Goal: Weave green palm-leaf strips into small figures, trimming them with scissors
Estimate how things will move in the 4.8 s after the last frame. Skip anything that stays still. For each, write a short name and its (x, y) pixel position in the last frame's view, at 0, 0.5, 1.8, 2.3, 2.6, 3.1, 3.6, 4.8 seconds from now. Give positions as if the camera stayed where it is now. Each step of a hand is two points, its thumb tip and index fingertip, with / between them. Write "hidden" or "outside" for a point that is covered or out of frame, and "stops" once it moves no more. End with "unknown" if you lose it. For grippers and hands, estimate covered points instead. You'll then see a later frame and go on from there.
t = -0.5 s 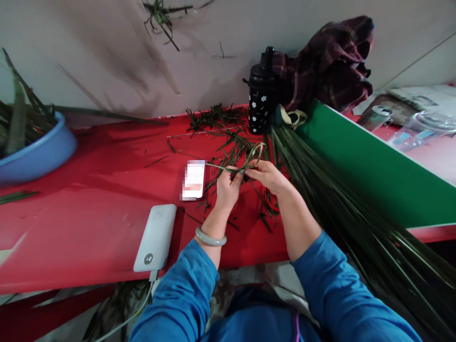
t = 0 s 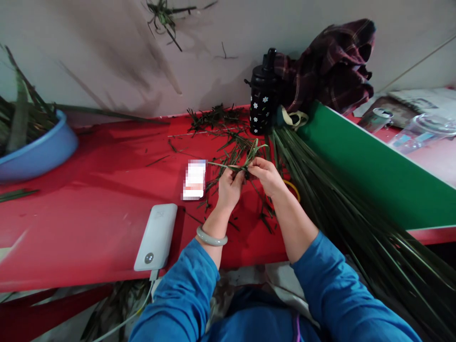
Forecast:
partly woven green palm-leaf figure: (242, 168) (239, 165) (239, 166) (237, 166) (236, 165) (234, 163) (235, 165) (250, 169)
left hand: (243, 171)/(243, 173) (238, 170)/(239, 168) (243, 168)/(239, 170) (242, 169)/(238, 169) (234, 166)/(231, 174) (234, 164)/(232, 173) (239, 169)/(236, 176) (254, 177)/(251, 180)
right hand: (248, 169)/(250, 170) (257, 158)/(259, 161) (248, 161)/(252, 161) (244, 164)/(243, 166) (254, 157)/(253, 162) (239, 166)/(242, 166) (243, 164)/(244, 168) (276, 146)/(269, 148)

